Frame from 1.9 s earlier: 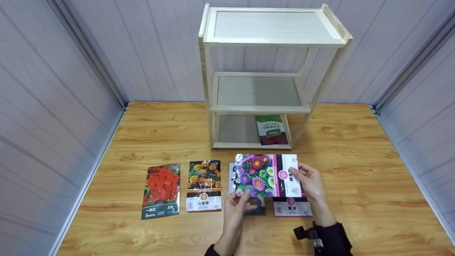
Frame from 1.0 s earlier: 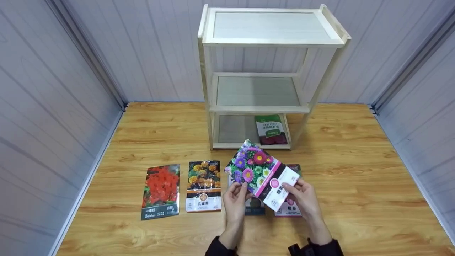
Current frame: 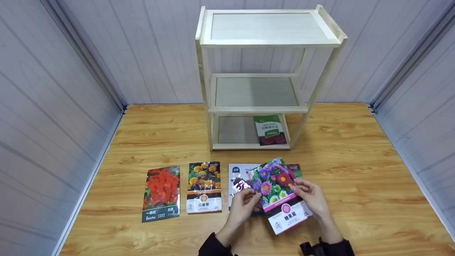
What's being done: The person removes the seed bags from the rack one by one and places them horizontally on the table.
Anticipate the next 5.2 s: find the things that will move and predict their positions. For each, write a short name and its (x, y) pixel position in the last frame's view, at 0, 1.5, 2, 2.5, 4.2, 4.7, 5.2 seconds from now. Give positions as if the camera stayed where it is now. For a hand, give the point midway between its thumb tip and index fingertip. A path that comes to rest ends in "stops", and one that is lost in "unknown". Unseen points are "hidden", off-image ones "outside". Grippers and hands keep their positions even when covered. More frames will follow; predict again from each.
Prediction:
aster seed packet with multicolored flowers: (278, 195) (330, 187) stops
green and white impatiens seed packet: (269, 130) (269, 130) (269, 130) (269, 130) (270, 130) (267, 132) (262, 138)
left hand: (257, 194) (249, 161) (249, 156) (251, 147) unknown
right hand: (291, 183) (343, 183) (344, 184) (316, 159) (276, 131) (277, 132) (274, 137)

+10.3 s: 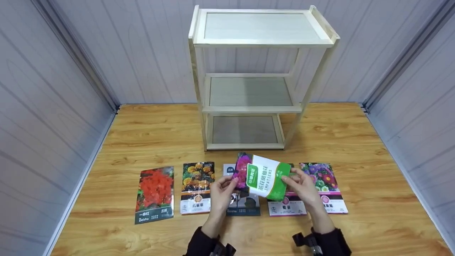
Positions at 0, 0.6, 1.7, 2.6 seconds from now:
green and white impatiens seed packet: (262, 176) (268, 189) (318, 185) (358, 183)
left hand: (235, 177) (243, 182) (224, 169) (185, 163)
right hand: (281, 173) (274, 172) (330, 179) (371, 179)

